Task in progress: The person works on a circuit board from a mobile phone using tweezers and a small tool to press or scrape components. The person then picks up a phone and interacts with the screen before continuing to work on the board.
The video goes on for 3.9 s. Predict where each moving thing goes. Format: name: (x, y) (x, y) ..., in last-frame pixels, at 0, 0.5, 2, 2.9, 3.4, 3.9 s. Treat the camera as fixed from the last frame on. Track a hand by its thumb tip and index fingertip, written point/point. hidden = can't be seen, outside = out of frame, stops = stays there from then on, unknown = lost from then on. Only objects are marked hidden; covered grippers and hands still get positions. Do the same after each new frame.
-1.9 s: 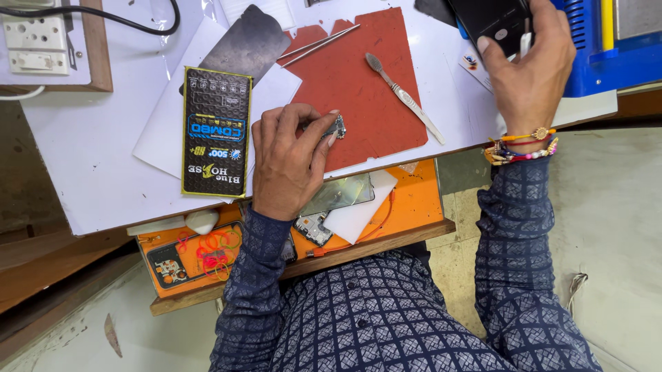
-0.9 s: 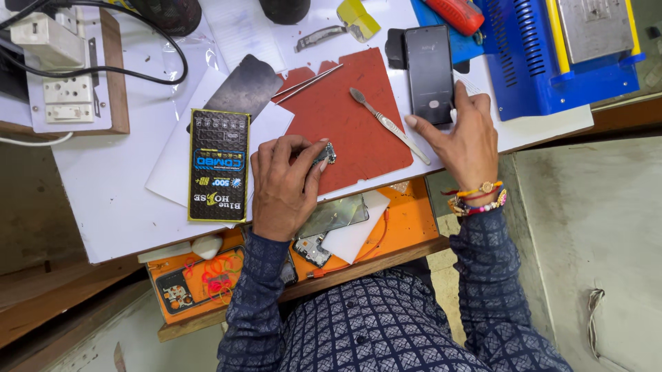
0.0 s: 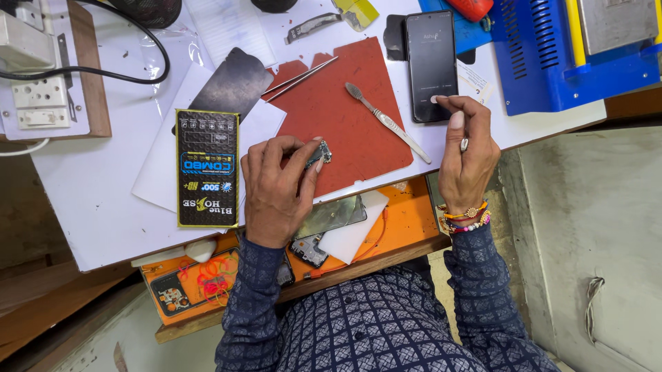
small phone circuit board: (319, 154) (318, 154) (312, 159) (309, 160) (304, 163) (306, 165)
white-handled scalpel: (464, 144) (487, 135) (391, 193) (390, 174) (364, 149) hidden
left hand: (317, 165)/(315, 141) (318, 166)/(316, 142) (307, 193)/(293, 154) (328, 174)/(297, 140) (316, 183)/(301, 142) (323, 181)/(300, 145)
right hand: (458, 112)/(454, 100) (489, 112)/(480, 103) (399, 177)/(385, 150) (361, 157)/(349, 136) (363, 230)/(366, 122) (353, 156)/(334, 142)

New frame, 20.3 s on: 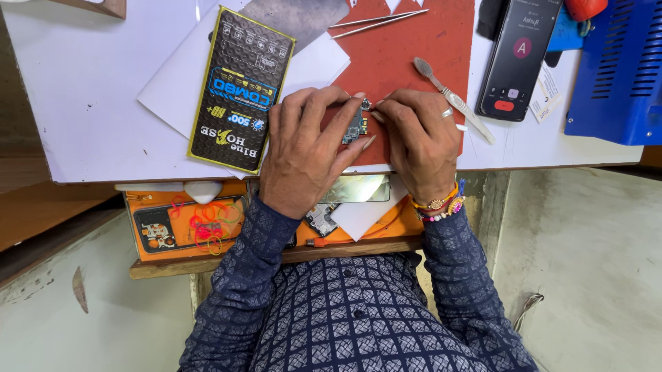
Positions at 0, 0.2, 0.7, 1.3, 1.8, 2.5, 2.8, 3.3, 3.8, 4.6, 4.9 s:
white-handled scalpel: (461, 127) (462, 130) (464, 126) (462, 131) (462, 130) (463, 126) (464, 123) (463, 125) (463, 125) (507, 153) (491, 140)
right hand: (379, 114)/(382, 104) (387, 116)/(384, 104) (386, 120)/(379, 104) (384, 118)/(378, 105) (385, 119)/(377, 105) (383, 120)/(377, 106) (382, 120)/(378, 106) (383, 119)/(378, 105) (389, 121)/(381, 106) (434, 139)/(416, 119) (397, 128)/(389, 110)

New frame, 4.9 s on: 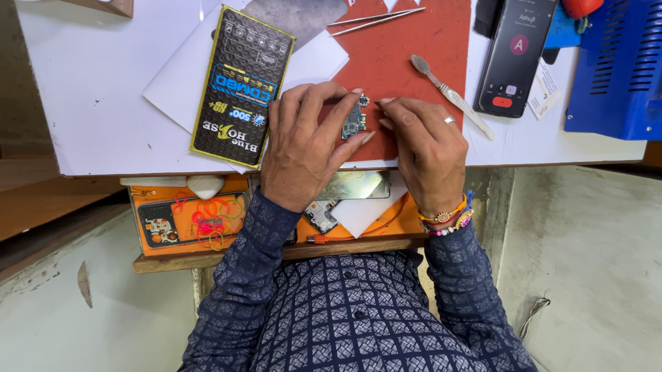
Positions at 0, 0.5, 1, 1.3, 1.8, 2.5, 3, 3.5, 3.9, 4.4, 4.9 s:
white-handled scalpel: (489, 133) (461, 111) (458, 115) (458, 117) (460, 120) (459, 123) (464, 113) stops
right hand: (396, 123)/(387, 104) (385, 118)/(376, 103) (383, 114)/(373, 101) (381, 115)/(372, 102) (381, 115)/(374, 101) (381, 116)/(374, 101) (385, 113)/(378, 99) (384, 113)/(379, 99) stops

